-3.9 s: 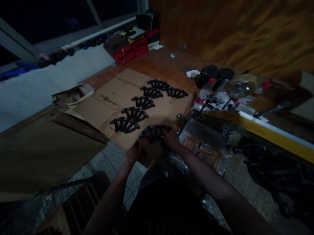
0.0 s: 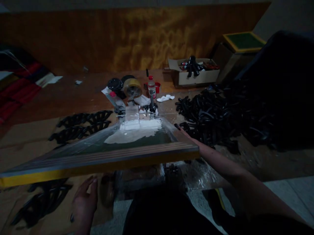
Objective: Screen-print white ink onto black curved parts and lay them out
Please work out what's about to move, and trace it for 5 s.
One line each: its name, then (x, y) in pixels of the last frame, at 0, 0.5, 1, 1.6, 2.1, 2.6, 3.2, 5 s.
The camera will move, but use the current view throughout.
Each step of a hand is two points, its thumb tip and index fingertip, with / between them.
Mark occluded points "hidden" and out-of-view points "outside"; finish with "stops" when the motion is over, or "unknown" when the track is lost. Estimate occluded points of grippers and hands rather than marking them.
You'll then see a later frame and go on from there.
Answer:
aluminium printing screen with yellow edge: (125, 145) (125, 145) (125, 145) (125, 145) (135, 133) (139, 165) (145, 156) (157, 126)
small ink-covered squeegee: (133, 119) (133, 119) (133, 119) (133, 119) (133, 119) (133, 119) (134, 160) (138, 111)
black curved part: hidden hidden (63, 211) (64, 177) stops
black curved part: hidden hidden (179, 129) (133, 154) (130, 155) hidden hidden (93, 161)

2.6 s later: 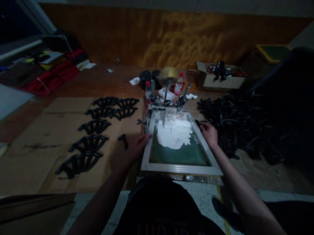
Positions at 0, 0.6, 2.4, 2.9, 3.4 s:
aluminium printing screen with yellow edge: (177, 144) (171, 143) (190, 116) (190, 116) (179, 140)
small ink-covered squeegee: (171, 119) (166, 142) (171, 101) stops
black curved part: hidden hidden (192, 135) (164, 141) hidden
left hand: (147, 135)/(151, 134) (151, 145)/(150, 139) (125, 144)/(128, 146) (127, 138)/(125, 142) (146, 130)/(153, 132)

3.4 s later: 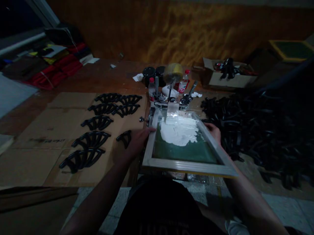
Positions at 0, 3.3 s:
left hand: (149, 128)/(156, 130) (150, 135)/(153, 133)

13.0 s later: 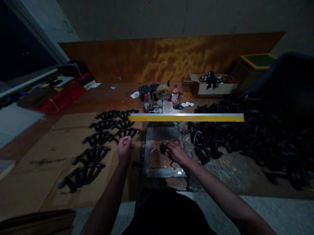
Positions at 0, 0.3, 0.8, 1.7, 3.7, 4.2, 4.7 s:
aluminium printing screen with yellow edge: (178, 116) (177, 116) (174, 146) (170, 148) (174, 118) (174, 118) (171, 146)
small ink-covered squeegee: (167, 107) (167, 107) (167, 107) (165, 142) (166, 109) stops
black curved part: (164, 149) (163, 149) hidden hidden (133, 148) (132, 148) (130, 147)
black curved part: hidden hidden hidden hidden (197, 135) (167, 147) hidden
left hand: (131, 137)/(129, 138) (136, 120)/(134, 119) (144, 142)/(148, 141) (151, 155)/(151, 150) (135, 150)/(133, 152) (137, 126)/(142, 130) (146, 145)/(149, 142)
right hand: (167, 151)/(163, 147) (167, 151)/(162, 147) (191, 135)/(189, 135) (169, 145)/(168, 145) (195, 140)/(194, 140) (175, 149)/(170, 146) (190, 132)/(190, 127)

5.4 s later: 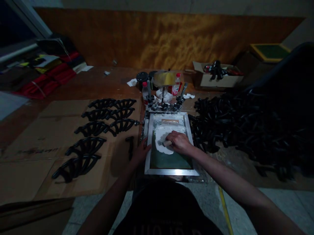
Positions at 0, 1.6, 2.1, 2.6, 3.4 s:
aluminium printing screen with yellow edge: (170, 142) (179, 112) (179, 112) (172, 143) (169, 143)
small ink-covered squeegee: (167, 142) (169, 100) (169, 100) (169, 100) (165, 140)
black curved part: hidden (206, 129) (167, 137) hidden hidden
right hand: (171, 146)/(168, 146) (201, 134)/(205, 129) (181, 143)/(174, 135) unknown

